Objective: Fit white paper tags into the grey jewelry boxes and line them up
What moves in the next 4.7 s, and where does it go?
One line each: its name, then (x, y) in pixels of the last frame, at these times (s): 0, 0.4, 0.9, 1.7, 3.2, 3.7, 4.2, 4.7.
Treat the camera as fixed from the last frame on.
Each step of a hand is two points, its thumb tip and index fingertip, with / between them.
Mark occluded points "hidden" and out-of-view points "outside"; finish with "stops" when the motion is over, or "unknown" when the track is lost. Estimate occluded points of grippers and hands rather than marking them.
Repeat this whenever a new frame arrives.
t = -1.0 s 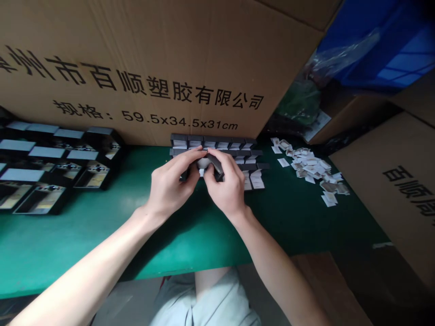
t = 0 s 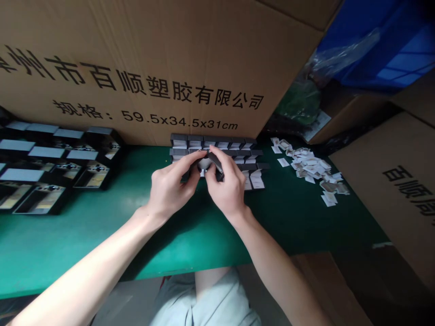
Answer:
right hand: (217, 166)/(208, 148) (219, 166)/(205, 151) (217, 165)/(206, 152) (217, 165)/(205, 155) (215, 166)/(203, 157) (216, 165)/(204, 157) (217, 165)/(204, 154) (216, 165)/(204, 151)

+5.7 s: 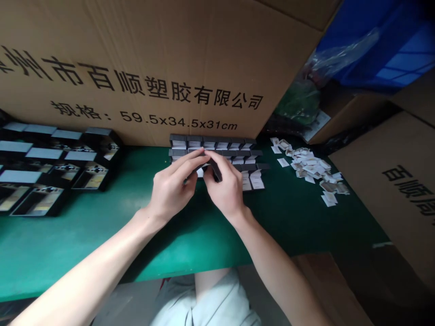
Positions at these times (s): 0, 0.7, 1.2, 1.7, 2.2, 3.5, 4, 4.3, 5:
grey hinged jewelry box: (205, 167) (201, 165) (202, 153) (205, 160) (200, 169) (187, 157) (185, 155) stops
left hand: (191, 171)/(209, 160) (190, 174)/(204, 152) (183, 149)/(195, 141) (204, 167)/(200, 156) (207, 174)/(205, 163) (206, 165)/(203, 156) (199, 160)/(199, 153) stops
right hand: (212, 168)/(202, 153) (213, 168)/(204, 152) (213, 165)/(222, 142) (220, 163)/(222, 141) (216, 173)/(213, 150) (257, 147)/(253, 138) (283, 151)/(281, 145) (273, 148)/(277, 141) (282, 145)/(279, 141)

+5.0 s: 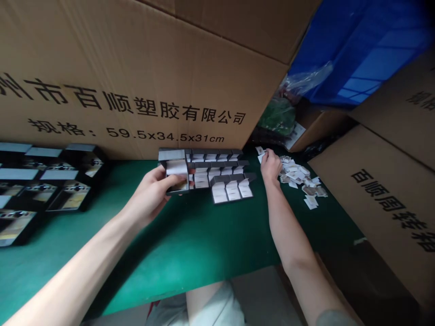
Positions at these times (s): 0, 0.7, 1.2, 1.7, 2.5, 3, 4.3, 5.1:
grey hinged jewelry box: (175, 170) (146, 158) (155, 164) (160, 167) (162, 167) (166, 167) (174, 172) (188, 181)
flat white paper tag: hidden (194, 190) (174, 222) (185, 192) (186, 188) (186, 189) (199, 178) (193, 181)
folded white insert with flaps: hidden (192, 168) (166, 219) stops
left hand: (191, 174)/(188, 169) (139, 144)/(157, 151) (131, 145)/(164, 156) (140, 146)/(170, 157) (146, 149)/(171, 157) (150, 150)/(175, 158) (161, 152)/(184, 159) (178, 160)/(202, 169)
right hand: (267, 155)/(265, 151) (206, 184)/(197, 173) (175, 210)/(169, 210) (188, 190)/(189, 181) (191, 193)/(189, 187) (190, 192)/(192, 182) (199, 186)/(207, 172) (204, 190)/(198, 191)

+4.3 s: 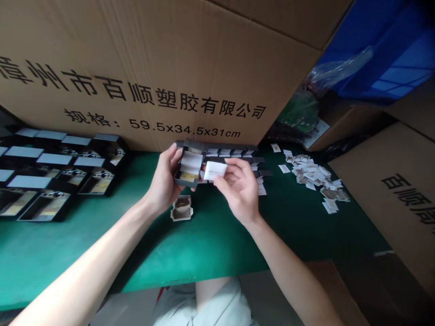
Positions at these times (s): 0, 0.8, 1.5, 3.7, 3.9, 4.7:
grey hinged jewelry box: (190, 164) (204, 173) (207, 175) (204, 177) (204, 177) (199, 171)
flat white paper tag: (215, 171) (210, 173) (208, 174) (206, 166) (205, 166) (201, 159)
left hand: (179, 142)/(200, 151) (197, 151)/(218, 162) (216, 177)/(212, 166) (199, 156)/(210, 165) (200, 158)/(206, 170) (194, 151)/(203, 165)
right hand: (215, 179)/(223, 165) (220, 183)/(214, 184) (219, 183)/(209, 178) (221, 181)/(211, 167) stops

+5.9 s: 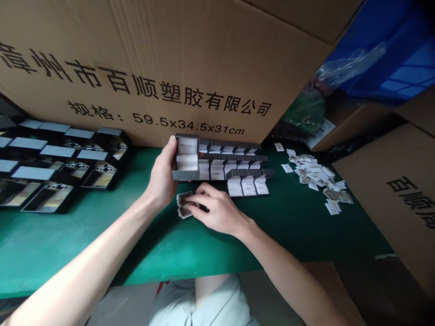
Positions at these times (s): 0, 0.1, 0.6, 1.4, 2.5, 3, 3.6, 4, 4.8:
folded white insert with flaps: (184, 205) (185, 207) (187, 203) (188, 199) (210, 173) (210, 172) (213, 170) (206, 178) (202, 182)
right hand: (189, 205)/(182, 200) (190, 207)/(182, 200) (191, 205)/(187, 201) (186, 208)/(192, 199) (212, 175)/(210, 178) (215, 172)/(216, 182) (217, 171)/(214, 177) (208, 185)/(209, 182) (211, 186)/(207, 183)

